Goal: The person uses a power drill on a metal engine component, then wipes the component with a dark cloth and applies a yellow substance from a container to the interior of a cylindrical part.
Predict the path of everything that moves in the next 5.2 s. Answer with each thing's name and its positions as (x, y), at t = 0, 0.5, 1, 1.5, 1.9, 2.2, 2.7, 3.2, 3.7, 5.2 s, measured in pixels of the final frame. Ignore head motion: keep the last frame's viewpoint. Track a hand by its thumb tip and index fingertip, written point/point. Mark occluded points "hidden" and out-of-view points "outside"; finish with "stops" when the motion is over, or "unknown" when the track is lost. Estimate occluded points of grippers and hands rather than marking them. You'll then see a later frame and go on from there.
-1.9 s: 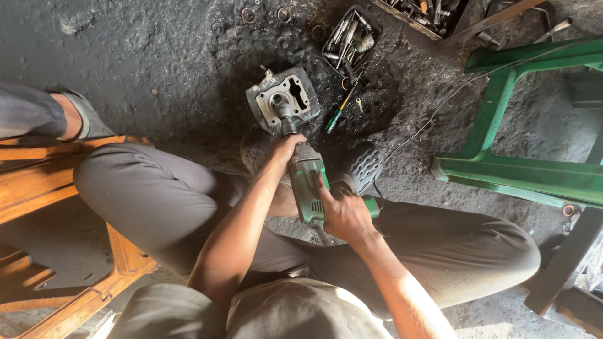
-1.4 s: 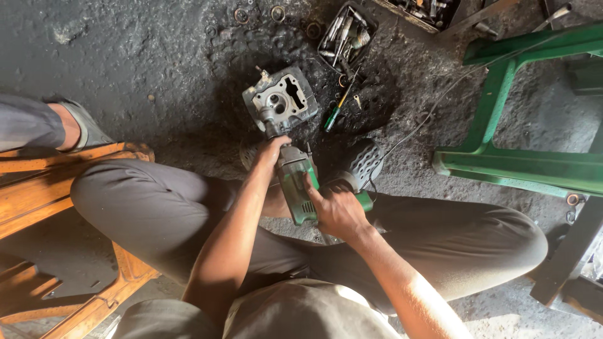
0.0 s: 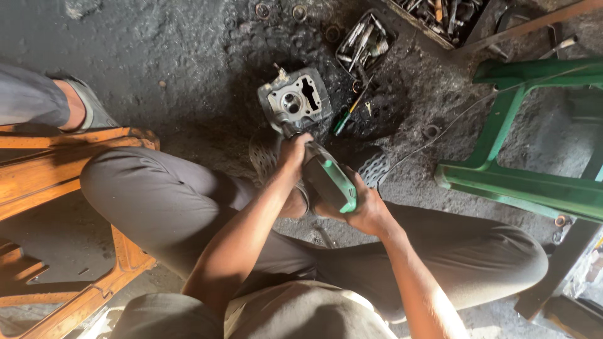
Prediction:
left hand: (309, 135)/(307, 136) (304, 133)/(303, 136) (324, 136)/(323, 139) (322, 125)/(322, 130) (319, 121)/(318, 124) (314, 116)/(315, 119) (320, 120)/(320, 126) (313, 107)/(312, 113) (310, 106)/(310, 110) (314, 111)/(315, 114)
right hand: (326, 213)/(348, 164) (323, 206)/(338, 161) (340, 215)/(352, 167) (316, 206)/(351, 155) (313, 203)/(346, 152) (319, 203)/(342, 146) (314, 208)/(346, 154) (328, 187)/(340, 137) (341, 185)/(346, 136) (346, 195)/(350, 145)

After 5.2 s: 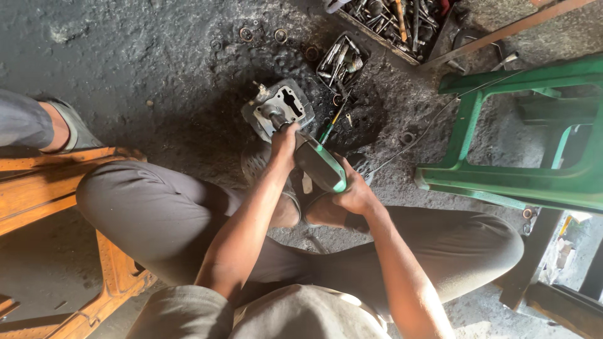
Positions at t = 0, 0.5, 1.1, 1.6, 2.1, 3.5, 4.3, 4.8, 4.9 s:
left hand: (297, 124)/(298, 127) (296, 124)/(298, 128) (299, 124)/(301, 129) (291, 120)/(291, 120) (280, 112)/(281, 115) (288, 139)/(287, 140) (286, 136)/(288, 141) stops
right hand: (334, 199)/(334, 152) (333, 191)/(332, 150) (335, 195)/(335, 150) (335, 188)/(331, 143) (318, 175)/(316, 133) (314, 220)/(316, 167) (310, 215)/(311, 166) (314, 211)/(310, 163) (314, 212)/(309, 163)

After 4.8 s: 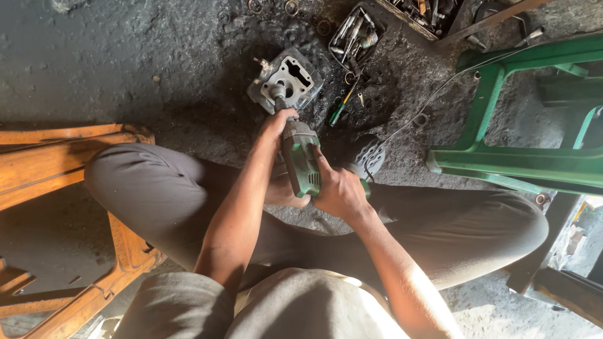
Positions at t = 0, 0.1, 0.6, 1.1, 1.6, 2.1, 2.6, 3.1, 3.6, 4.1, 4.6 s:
left hand: (295, 113)/(296, 119) (294, 113)/(295, 119) (298, 115)/(298, 118) (295, 107)/(294, 114) (300, 99)/(300, 103) (301, 96)/(300, 99) (301, 92)/(303, 100) (302, 92)/(305, 99) (312, 95)/(312, 96) (309, 93)/(308, 93) (321, 105)/(322, 108)
right hand: (321, 192)/(318, 142) (321, 192)/(318, 142) (318, 195)/(320, 143) (322, 191)/(325, 134) (323, 179)/(331, 126) (338, 172)/(336, 122) (330, 172)/(333, 122) (330, 169)/(331, 118) (329, 164)/(338, 115) (331, 164)/(338, 115) (338, 175)/(348, 127)

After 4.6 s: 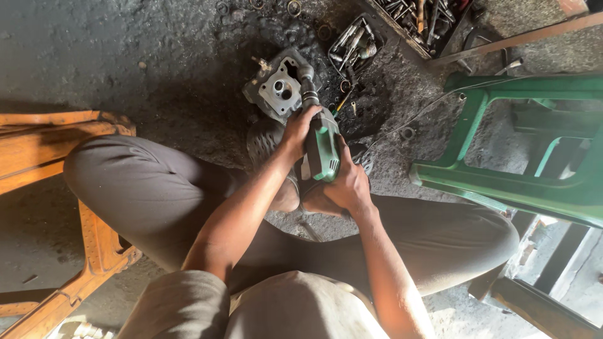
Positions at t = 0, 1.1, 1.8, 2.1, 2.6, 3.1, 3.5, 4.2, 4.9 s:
left hand: (319, 109)/(319, 113) (314, 115)/(313, 117) (308, 111)/(308, 112) (306, 113)/(301, 114) (293, 118)/(289, 118) (297, 111)/(295, 112) (293, 117)/(289, 114) (307, 113)/(306, 114) (316, 113)/(317, 117)
right hand: (330, 179)/(344, 133) (327, 183)/(338, 138) (324, 179)/(332, 134) (328, 185)/(335, 137) (323, 183)/(325, 139) (320, 180)/(326, 135) (323, 186)/(326, 139) (328, 182)/(334, 135) (332, 183)/(341, 137)

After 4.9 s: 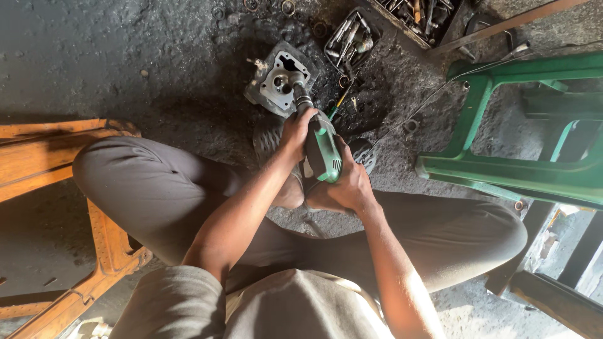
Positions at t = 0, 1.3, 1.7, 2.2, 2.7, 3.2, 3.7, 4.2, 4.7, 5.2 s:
left hand: (314, 108)/(315, 112) (301, 117)/(301, 121) (301, 109)/(303, 111) (320, 118)/(321, 123) (323, 105)/(321, 105) (323, 100)/(321, 102) (317, 104)/(317, 106) (316, 99)/(317, 104) (304, 96)/(305, 103) (296, 92)/(298, 99)
right hand: (333, 178)/(340, 131) (316, 194)/(330, 141) (323, 178)/(329, 130) (329, 179)/(343, 137) (329, 172)/(347, 127) (334, 170)/(349, 124) (323, 175)/(343, 126) (325, 169)/(339, 122) (314, 168)/(329, 121) (309, 165)/(323, 116)

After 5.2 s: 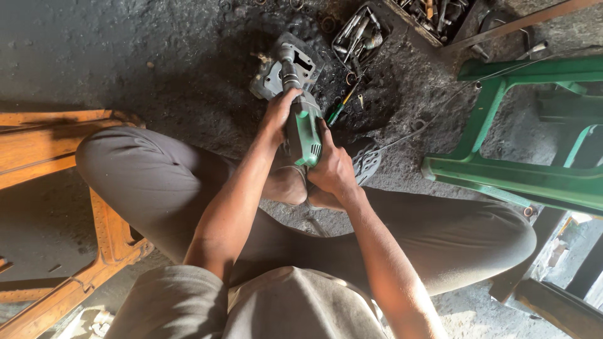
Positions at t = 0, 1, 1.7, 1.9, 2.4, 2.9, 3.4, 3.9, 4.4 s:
left hand: (298, 91)/(301, 97) (276, 66)/(300, 73) (243, 53)/(245, 52) (244, 69)/(241, 70) (303, 81)/(316, 96) (320, 107)/(324, 115) (318, 122)/(324, 130) (299, 136)/(300, 139) (320, 145)/(316, 145)
right hand: (309, 165)/(325, 116) (339, 101)/(326, 72) (300, 61)/(305, 55) (320, 70)/(321, 51) (343, 162)/(365, 133) (332, 183)/(351, 146) (343, 216)/(333, 172) (349, 258)/(338, 239) (355, 270)/(346, 249)

